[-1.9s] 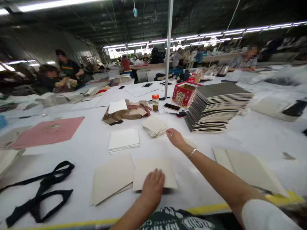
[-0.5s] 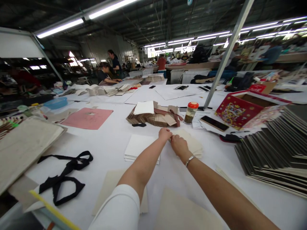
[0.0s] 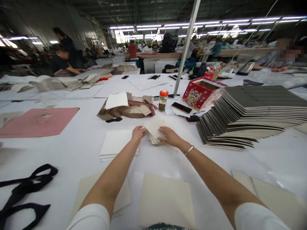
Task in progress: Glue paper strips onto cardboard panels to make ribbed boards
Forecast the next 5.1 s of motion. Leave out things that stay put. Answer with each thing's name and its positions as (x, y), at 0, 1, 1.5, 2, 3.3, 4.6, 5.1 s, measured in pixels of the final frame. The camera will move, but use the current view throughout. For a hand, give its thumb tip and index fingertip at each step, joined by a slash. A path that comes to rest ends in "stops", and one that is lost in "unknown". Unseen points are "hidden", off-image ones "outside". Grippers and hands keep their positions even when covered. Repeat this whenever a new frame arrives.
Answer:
stack of small beige squares: (155, 130) (157, 129) (156, 129) (158, 129) (161, 128) (152, 134) (157, 148)
left hand: (145, 129)/(143, 126) (152, 134)/(151, 131) (150, 133)/(150, 130) (153, 128)/(150, 125) (169, 127)/(156, 123) (161, 146)/(157, 127) (168, 168)/(158, 145)
right hand: (158, 137)/(158, 130) (160, 140)/(158, 136) (159, 138)/(158, 136) (161, 129)/(165, 123) (170, 122)/(166, 121) (160, 132)/(153, 125) (171, 156)/(165, 158)

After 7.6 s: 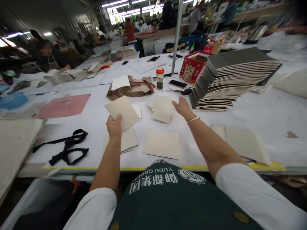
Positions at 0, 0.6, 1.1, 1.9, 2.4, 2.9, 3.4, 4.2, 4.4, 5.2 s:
large beige rectangular panel: (162, 144) (161, 144) (155, 143) (156, 144) (156, 145) (156, 144) (156, 144) (156, 144) (157, 143) (157, 141)
small beige square sheet: (122, 113) (179, 136) (168, 139) (162, 144) (161, 144) (162, 144) (162, 144) stops
left hand: (121, 113)/(118, 111) (155, 155)/(157, 146) (149, 159)/(154, 157) (147, 159)/(151, 158) (146, 160)/(151, 158) (147, 161)/(151, 156) (146, 161)/(151, 155) (151, 161)/(152, 158) (154, 160)/(152, 158) (157, 157)/(153, 158)
right hand: (170, 101)/(174, 98) (184, 137)/(181, 134) (173, 140)/(171, 137) (165, 144)/(164, 141) (164, 144)/(164, 141) (164, 144)/(164, 141) (164, 144)/(164, 141) (164, 144)/(164, 141) (164, 144)/(164, 141) (169, 144)/(170, 143)

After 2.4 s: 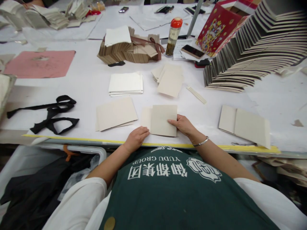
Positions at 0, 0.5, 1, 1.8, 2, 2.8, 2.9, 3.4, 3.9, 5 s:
large beige rectangular panel: (156, 121) (157, 121) (157, 121) (157, 120) (160, 120) (165, 118) (165, 118) (165, 118) (159, 118) (158, 116)
left hand: (146, 135)/(151, 134) (146, 137)/(152, 132) (146, 136)/(151, 131) (151, 137)/(153, 134) (155, 136)/(152, 134) (159, 134)/(153, 134) (161, 134)/(154, 133) (166, 134)/(158, 130) (154, 132)/(152, 132) (153, 131)/(152, 132)
right hand: (168, 121)/(167, 118) (168, 121)/(167, 118) (168, 121)/(167, 118) (168, 121)/(167, 118) (168, 120)/(167, 118) (173, 121)/(173, 120) (173, 121)/(173, 120) (172, 121)/(174, 120) (171, 121)/(172, 121) (172, 123)/(170, 124)

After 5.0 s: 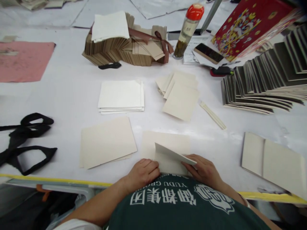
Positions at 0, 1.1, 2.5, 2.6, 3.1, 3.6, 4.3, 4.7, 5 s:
small beige square sheet: (173, 158) (171, 151) (173, 150) (172, 153) (172, 151) (172, 151) (171, 149) (172, 152) (173, 153)
left hand: (158, 174)/(157, 173) (159, 167)/(160, 151) (159, 167)/(161, 149) (160, 168)/(160, 146) (162, 168)/(157, 157) (162, 168)/(157, 159) (158, 163)/(162, 147) (165, 165)/(163, 147) (167, 166)/(167, 151)
right hand: (185, 163)/(181, 161) (185, 147)/(189, 157) (186, 151)/(182, 149) (187, 155)/(180, 155) (185, 146)/(188, 154) (184, 145)/(189, 153) (185, 144)/(189, 149) (185, 148)/(188, 151) (192, 157)/(190, 147)

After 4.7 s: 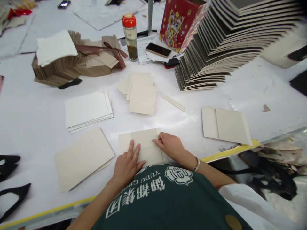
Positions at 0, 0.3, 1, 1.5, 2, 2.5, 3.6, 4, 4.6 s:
large beige rectangular panel: (142, 148) (141, 150) (141, 146) (140, 144) (140, 145) (138, 145) (147, 173) (149, 183) (152, 175)
small beige square sheet: (146, 147) (146, 149) (145, 146) (144, 143) (145, 143) (142, 142) (157, 179) (160, 193) (162, 184)
left hand: (143, 160)/(139, 146) (143, 161)/(140, 148) (145, 160)/(138, 143) (143, 158)/(138, 142) (142, 160)/(139, 143) (143, 158)/(138, 143) (141, 167)/(140, 166) (159, 169)/(159, 160) (156, 151)/(157, 144)
right hand: (155, 140)/(160, 141) (160, 146)/(159, 137) (154, 139)/(159, 144) (154, 138)/(159, 143) (154, 139)/(159, 143) (143, 154)/(140, 141) (162, 155)/(160, 150) (163, 162)/(168, 162) (173, 173)/(168, 165)

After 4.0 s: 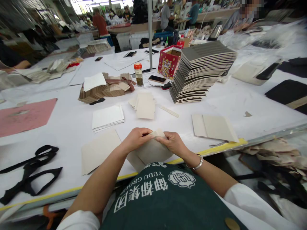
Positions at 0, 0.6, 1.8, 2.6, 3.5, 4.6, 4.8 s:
large beige rectangular panel: (148, 152) (149, 147) (214, 128) stops
small beige square sheet: (153, 150) (154, 145) (218, 128) stops
small beige square sheet: (146, 109) (146, 109) (146, 109) (146, 109) (146, 125) (151, 137) (155, 140)
large beige rectangular panel: (100, 150) (100, 150) (102, 152) (69, 147) (152, 145) stops
left hand: (153, 137)/(155, 137) (151, 127)/(154, 128) (117, 159)/(112, 146) (70, 155)/(64, 150) (138, 126)/(143, 123) (150, 137)/(150, 134) (148, 142)/(147, 138)
right hand: (157, 138)/(161, 142) (163, 145)/(162, 145) unknown

